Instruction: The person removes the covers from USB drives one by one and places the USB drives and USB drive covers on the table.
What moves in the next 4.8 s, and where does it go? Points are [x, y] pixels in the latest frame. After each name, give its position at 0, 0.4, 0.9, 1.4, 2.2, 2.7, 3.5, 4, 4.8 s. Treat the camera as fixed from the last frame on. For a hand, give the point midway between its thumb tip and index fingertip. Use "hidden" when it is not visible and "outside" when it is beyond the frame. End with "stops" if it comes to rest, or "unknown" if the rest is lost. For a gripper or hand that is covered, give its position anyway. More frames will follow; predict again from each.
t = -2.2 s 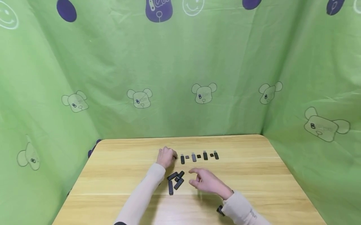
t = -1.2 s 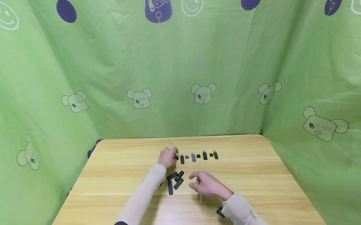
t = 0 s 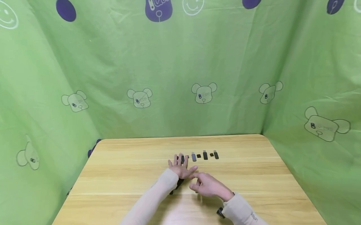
black USB drive: [179, 176] [179, 176] [179, 176] [179, 176] [179, 176] [179, 176] [179, 177] [178, 176] [181, 160]
left hand: [200, 161] [201, 161] [194, 149] [181, 151] [183, 166] [183, 171] [183, 171] [182, 172] [179, 163]
right hand: [198, 181] [199, 182] [199, 180] [197, 173] [192, 169] [189, 174] [190, 177] [191, 176] [192, 162]

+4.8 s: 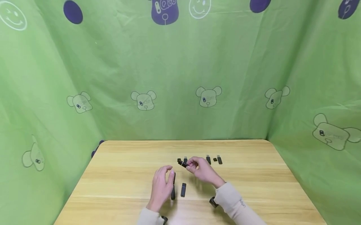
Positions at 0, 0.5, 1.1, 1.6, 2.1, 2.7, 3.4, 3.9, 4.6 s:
black USB drive: [184, 164] [181, 168] [180, 172] [179, 173] [186, 175] [185, 157] [179, 154] [176, 158] [173, 160]
small black USB cap: [180, 162] [176, 165] [176, 167] [175, 168] [144, 155] [158, 161] [163, 165] stops
left hand: [182, 168] [186, 164] [186, 166] [185, 167] [155, 155] [169, 162] [175, 165] stops
right hand: [195, 167] [191, 170] [188, 173] [189, 174] [197, 179] [195, 161] [188, 157] [185, 163] [182, 166]

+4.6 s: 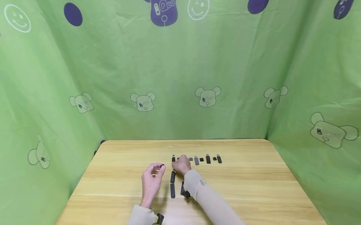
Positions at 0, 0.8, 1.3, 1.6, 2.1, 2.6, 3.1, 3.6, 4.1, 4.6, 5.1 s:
small black USB cap: [162, 165] [162, 165] [162, 164] [164, 162] [167, 160] [167, 158] [170, 165] [178, 170] [180, 170] [172, 160] [169, 160]
left hand: [173, 165] [172, 165] [172, 163] [174, 162] [177, 160] [176, 158] [179, 159] [182, 162] [191, 169] [183, 160] [180, 160]
right hand: [182, 165] [185, 165] [184, 163] [185, 160] [190, 153] [192, 156] [195, 164] [200, 166] [202, 166] [203, 167] [202, 173]

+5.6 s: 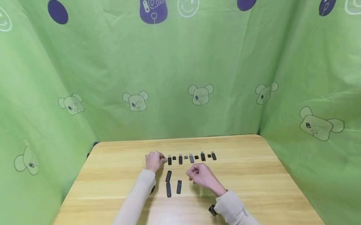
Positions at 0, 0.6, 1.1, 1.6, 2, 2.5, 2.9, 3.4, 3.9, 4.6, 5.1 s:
dark blue-black USB drive: [179, 187] [179, 187] [179, 187] [179, 187] [179, 187] [180, 187] [179, 190] [179, 188] [182, 183] [177, 173] [175, 178]
small black USB cap: [179, 182] [179, 182] [179, 182] [179, 182] [179, 182] [180, 182] [181, 185] [181, 183] [183, 179] [179, 168] [176, 172]
left hand: [175, 158] [175, 157] [174, 155] [172, 159] [174, 165] [176, 169] [177, 171] [177, 172] [177, 172] [182, 169] [185, 171]
right hand: [196, 173] [197, 175] [195, 175] [191, 179] [189, 184] [188, 187] [187, 188] [188, 188] [190, 185] [185, 173] [183, 177]

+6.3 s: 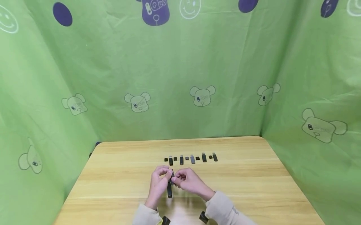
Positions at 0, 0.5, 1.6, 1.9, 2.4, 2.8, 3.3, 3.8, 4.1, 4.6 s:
dark blue-black USB drive: [172, 178] [177, 187] [173, 160] [172, 155] [167, 153] [165, 152] [161, 159] stops
small black USB cap: [171, 171] [143, 157] [150, 164] [150, 164] [150, 165] stops
left hand: [181, 171] [155, 157] [160, 164] stops
right hand: [182, 180] [187, 191] [184, 162] [182, 158] [176, 158] [174, 157] [170, 163] [171, 165] [172, 163] [173, 168]

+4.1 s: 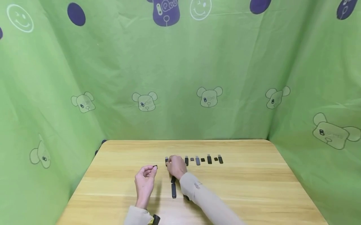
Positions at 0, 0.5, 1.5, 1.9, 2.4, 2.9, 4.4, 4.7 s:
small black USB cap: [156, 166] [157, 166] [157, 167] [156, 168] [155, 164] [159, 158] [162, 160] [162, 160]
left hand: [164, 166] [166, 166] [166, 166] [166, 168] [166, 164] [169, 159] stops
right hand: [177, 164] [178, 168] [175, 166] [176, 165] [181, 159] [189, 156] [192, 170] [192, 175]

